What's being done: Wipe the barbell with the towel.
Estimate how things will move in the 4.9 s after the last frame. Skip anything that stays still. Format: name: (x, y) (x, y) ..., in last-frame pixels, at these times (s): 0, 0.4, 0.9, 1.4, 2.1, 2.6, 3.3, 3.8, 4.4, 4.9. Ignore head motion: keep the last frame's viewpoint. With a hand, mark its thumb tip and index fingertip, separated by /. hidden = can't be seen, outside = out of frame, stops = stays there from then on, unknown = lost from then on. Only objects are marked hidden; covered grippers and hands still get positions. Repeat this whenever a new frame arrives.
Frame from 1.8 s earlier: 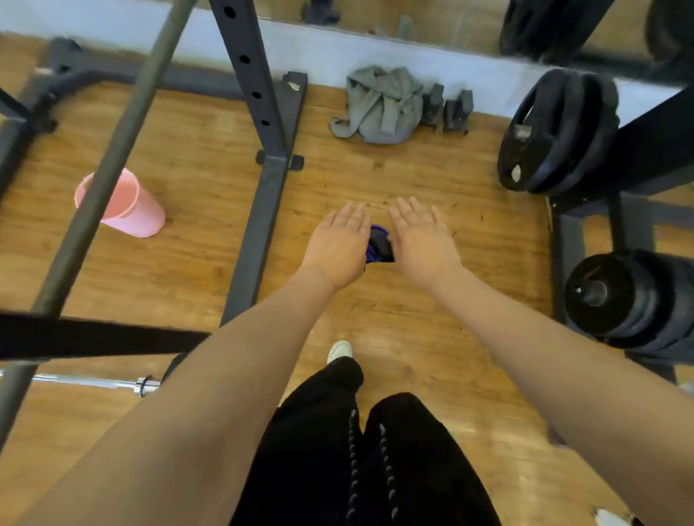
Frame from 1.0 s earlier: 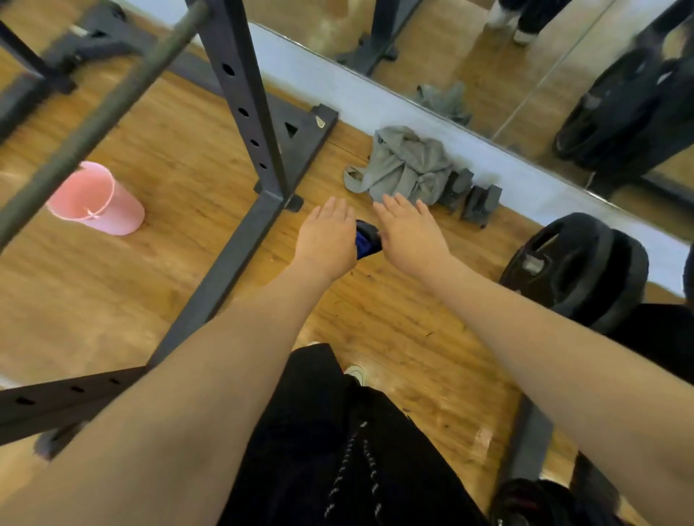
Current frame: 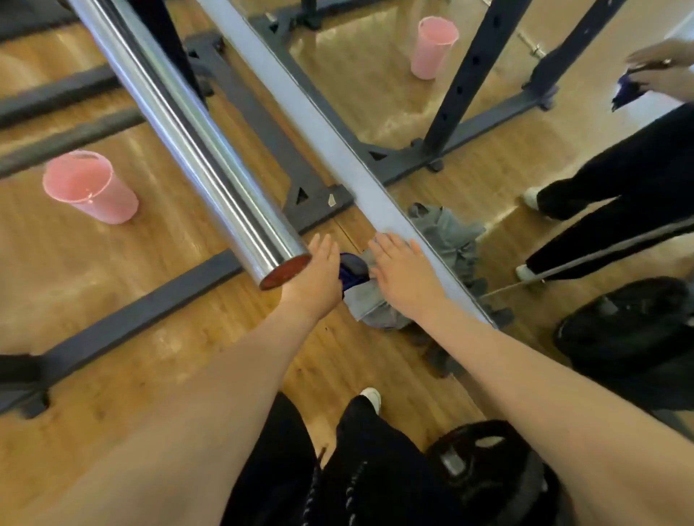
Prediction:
blue towel with black trim: (352, 271) (380, 245) (394, 186) (353, 124) (265, 21) outside outside outside outside outside
left hand: (339, 265)/(341, 231) (362, 237)/(357, 207) (379, 171)/(369, 151) (352, 108)/(337, 89) (254, 2)/outside outside outside outside outside outside
right hand: (375, 265)/(373, 236) (402, 237)/(394, 207) (399, 176)/(390, 151) (356, 106)/(349, 89) (262, 7)/outside outside outside outside outside outside

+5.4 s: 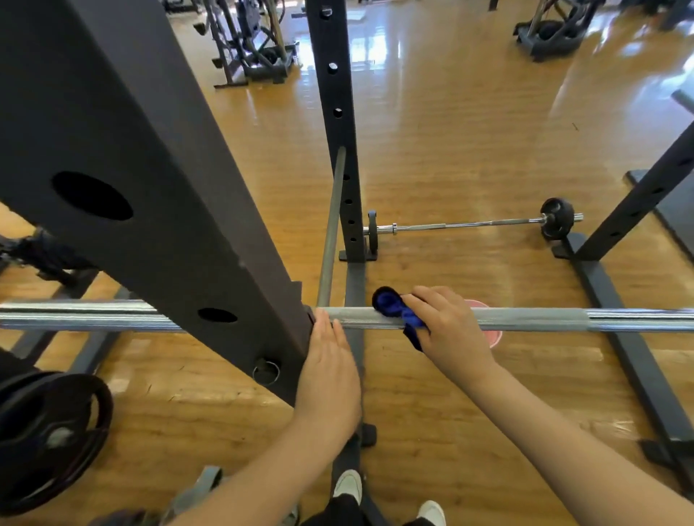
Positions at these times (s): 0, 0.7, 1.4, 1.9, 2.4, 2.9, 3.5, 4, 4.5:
blue towel with black trim: (399, 310) (391, 318) (377, 322) (370, 322) (363, 313) (374, 318) (389, 323) (385, 315) (353, 312)
left hand: (357, 358)/(344, 309) (386, 371)/(342, 305) (380, 339)/(353, 283) (370, 346)/(346, 286) (363, 354)/(350, 298) (367, 375)/(345, 311) (359, 367)/(345, 325) (359, 355)/(330, 334) (360, 389)/(330, 343)
right hand: (416, 319)/(408, 296) (402, 318)/(391, 306) (373, 322)/(358, 299) (373, 328)/(359, 302) (362, 315)/(345, 298) (365, 332)/(358, 313) (352, 307)/(328, 300) (354, 309)/(326, 311) (315, 308)/(304, 310)

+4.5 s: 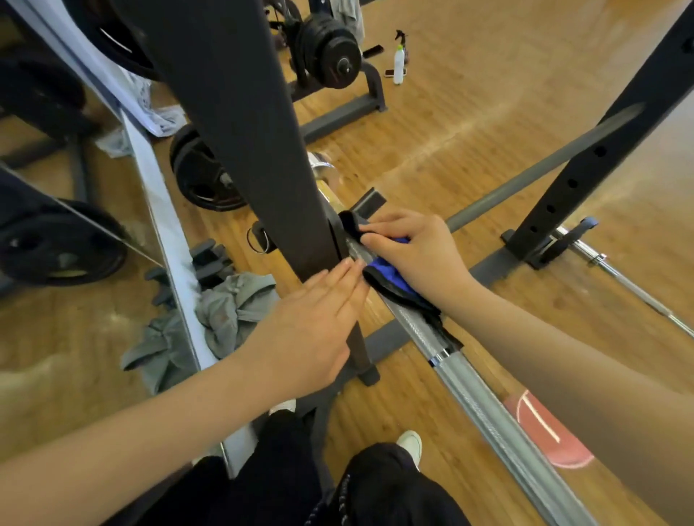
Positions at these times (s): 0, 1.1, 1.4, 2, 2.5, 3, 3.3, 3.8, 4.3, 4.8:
blue towel with black trim: (393, 275) (399, 265) (397, 225) (380, 225) (395, 245) (405, 270) (411, 283) (431, 307) (474, 311) (398, 284)
left hand: (328, 341)/(346, 279) (351, 333)/(375, 272) (349, 336)/(381, 269) (336, 330)/(381, 273) (330, 321)/(381, 270) (334, 330)/(379, 271) (338, 335)/(378, 274) (331, 327)/(352, 269) (345, 313)/(359, 241) (353, 320)/(341, 249)
right hand: (360, 234)/(351, 226) (373, 228)/(344, 228) (369, 186)/(343, 175) (358, 190)/(330, 180) (370, 204)/(337, 198) (374, 221)/(340, 213) (381, 228)/(344, 214) (407, 265)/(368, 260) (411, 345)/(405, 298) (410, 316)/(397, 279)

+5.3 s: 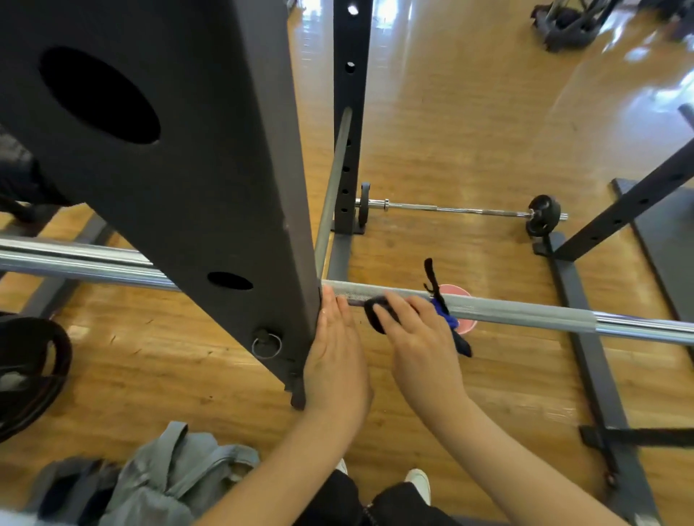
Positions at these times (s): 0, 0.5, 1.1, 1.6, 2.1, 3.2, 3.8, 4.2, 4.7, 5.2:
blue towel with black trim: (436, 314) (455, 318) (350, 302) (361, 307) (344, 301) (398, 305) (390, 304) (407, 319) (393, 313) (397, 315)
left hand: (361, 344)/(330, 295) (354, 358)/(349, 308) (340, 395)/(335, 338) (335, 387)/(334, 322) (339, 393)/(334, 324) (365, 337)/(352, 286) (367, 337)/(354, 284) (392, 349)/(351, 283) (386, 347)/(355, 282) (383, 341)/(356, 277)
right hand: (395, 341)/(380, 306) (404, 321)/(385, 298) (359, 306)/(351, 287) (368, 303)/(357, 289) (360, 302)/(347, 285) (413, 316)/(398, 293) (403, 309)/(390, 291) (423, 325)/(410, 304) (414, 321)/(394, 296) (415, 332)/(400, 304)

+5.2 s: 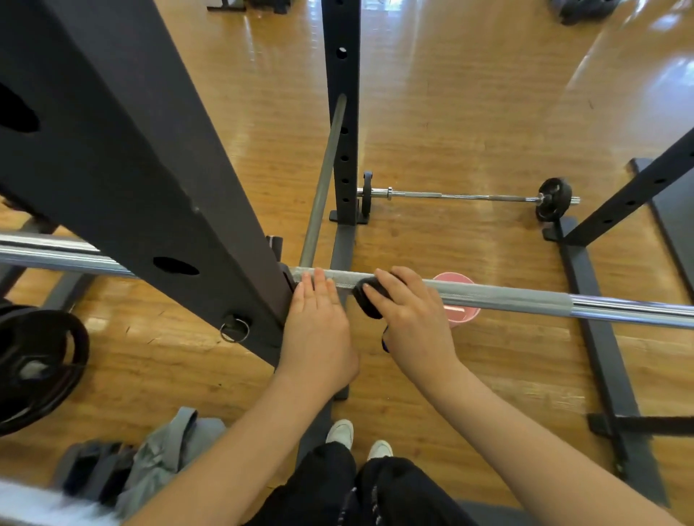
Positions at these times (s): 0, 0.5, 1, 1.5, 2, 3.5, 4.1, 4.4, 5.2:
blue towel with black trim: (371, 299) (361, 288) (372, 318) (372, 296) (404, 301) (420, 302) (402, 292) (446, 306) (418, 311)
left hand: (356, 325)/(327, 262) (348, 324)/(327, 262) (344, 325)/(327, 263) (350, 325)/(325, 265) (353, 323)/(341, 257) (355, 321)/(343, 256) (356, 321)/(345, 256) (356, 322)/(347, 256) (389, 325)/(379, 258)
right hand: (389, 316)/(374, 289) (372, 300)/(364, 284) (376, 312)/(363, 295) (367, 318)/(369, 276) (409, 294)/(404, 265) (430, 296)/(424, 275) (414, 293)/(407, 268) (461, 302)/(452, 281) (437, 300)/(426, 276)

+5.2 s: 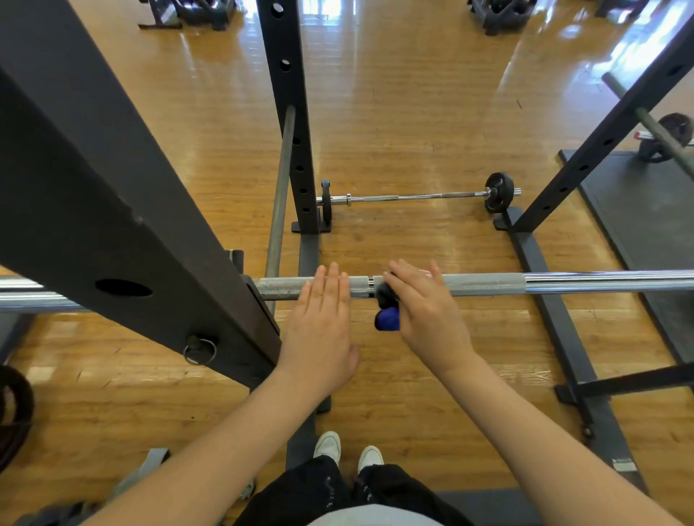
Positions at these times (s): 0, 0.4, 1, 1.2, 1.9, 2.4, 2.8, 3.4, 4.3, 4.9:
blue towel with black trim: (387, 307) (394, 291) (434, 300) (494, 317) (426, 291) (444, 303) (473, 327) (477, 306) (423, 290) (414, 299)
left hand: (361, 325)/(343, 259) (358, 328)/(341, 263) (351, 348)/(342, 273) (353, 339)/(344, 268) (354, 323)/(342, 262) (366, 317)/(354, 241) (421, 270)/(441, 230) (412, 279)/(430, 249) (359, 284)/(378, 247) (363, 284)/(380, 247)
right hand: (405, 294)/(391, 272) (407, 293)/(400, 267) (447, 290)/(440, 272) (512, 296)/(503, 273) (436, 293)/(431, 268) (456, 302)/(441, 277) (492, 313)/(475, 290) (490, 306)/(482, 278) (417, 289)/(407, 277) (423, 297)/(413, 279)

